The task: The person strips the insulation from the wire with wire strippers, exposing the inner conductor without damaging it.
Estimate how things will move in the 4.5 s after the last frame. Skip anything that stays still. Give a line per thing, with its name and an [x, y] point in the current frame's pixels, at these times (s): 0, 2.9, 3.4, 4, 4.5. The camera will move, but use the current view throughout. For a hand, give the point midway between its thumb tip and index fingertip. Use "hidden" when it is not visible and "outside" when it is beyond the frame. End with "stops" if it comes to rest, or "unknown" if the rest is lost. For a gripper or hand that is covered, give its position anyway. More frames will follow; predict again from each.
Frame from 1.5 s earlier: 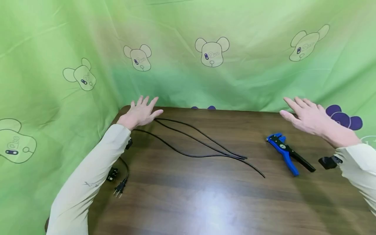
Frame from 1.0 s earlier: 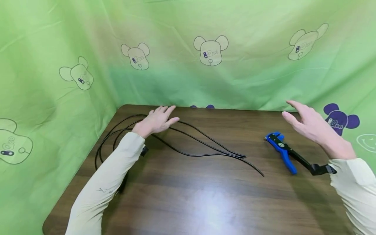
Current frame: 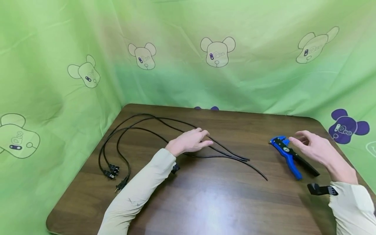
blue and black wire stripper: [289, 153] hidden [297, 135] [293, 125] [287, 115]
left hand: [220, 139] [236, 158] [237, 150] [238, 139] [237, 126]

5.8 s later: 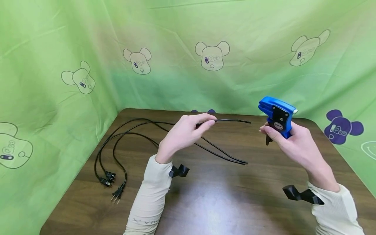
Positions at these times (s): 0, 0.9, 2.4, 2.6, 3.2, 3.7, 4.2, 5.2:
blue and black wire stripper: [280, 124] [273, 131] [271, 139] [271, 139] [270, 141] [270, 140] [273, 143] [270, 142]
left hand: [225, 122] [217, 120] [219, 122] [220, 122] [220, 123] stops
right hand: [275, 128] [268, 136] [264, 145] unknown

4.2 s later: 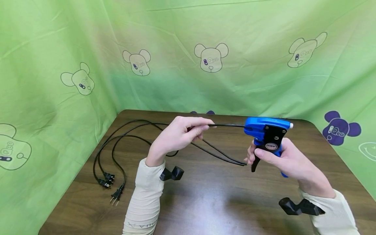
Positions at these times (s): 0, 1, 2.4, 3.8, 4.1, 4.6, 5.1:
blue and black wire stripper: [271, 144] [268, 142] [256, 140] [257, 138] [256, 138] [249, 145] [246, 146]
left hand: [221, 127] [220, 126] [216, 122] [217, 122] [216, 122] [212, 120] [211, 121]
right hand: [264, 152] [259, 155] [250, 151] [251, 149] [252, 150] [244, 156] [241, 155]

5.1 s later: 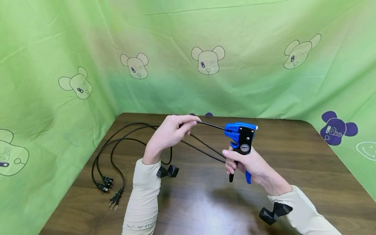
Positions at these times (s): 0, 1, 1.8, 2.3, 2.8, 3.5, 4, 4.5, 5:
blue and black wire stripper: [244, 147] [248, 141] [253, 146] [254, 146] [255, 142] [263, 128] [270, 121] [288, 115] [296, 118]
black power cord with plug: [145, 144] [148, 145] [146, 143] [147, 142] [147, 142] [149, 143] [155, 146] [157, 148] [159, 149]
left hand: [208, 122] [212, 124] [214, 129] [214, 131] [213, 131] [217, 132] [230, 142] [246, 157] [256, 167]
right hand: [238, 156] [244, 152] [248, 158] [246, 156] [247, 149] [259, 131] [268, 121] [283, 111] [281, 124]

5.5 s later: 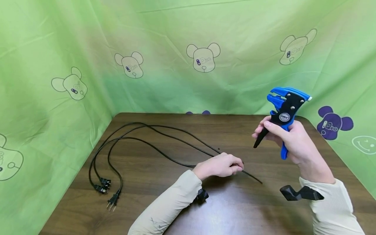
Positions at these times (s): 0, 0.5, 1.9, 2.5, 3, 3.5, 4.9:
blue and black wire stripper: [284, 117] [287, 117] [279, 119] [278, 120] [278, 120] [277, 120] [271, 123]
left hand: [251, 170] [243, 160] [226, 159] [222, 158] [222, 153] [225, 149] [215, 130]

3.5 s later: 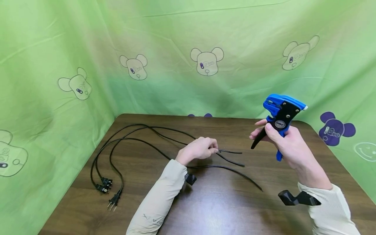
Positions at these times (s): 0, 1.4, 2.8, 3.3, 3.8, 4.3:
blue and black wire stripper: [280, 123] [274, 126] [259, 137] [258, 140] [257, 143] [256, 143]
left hand: [227, 151] [217, 132] [210, 130] [211, 127] [212, 128] [213, 128]
right hand: [270, 127] [267, 132] [254, 144] [254, 148] stops

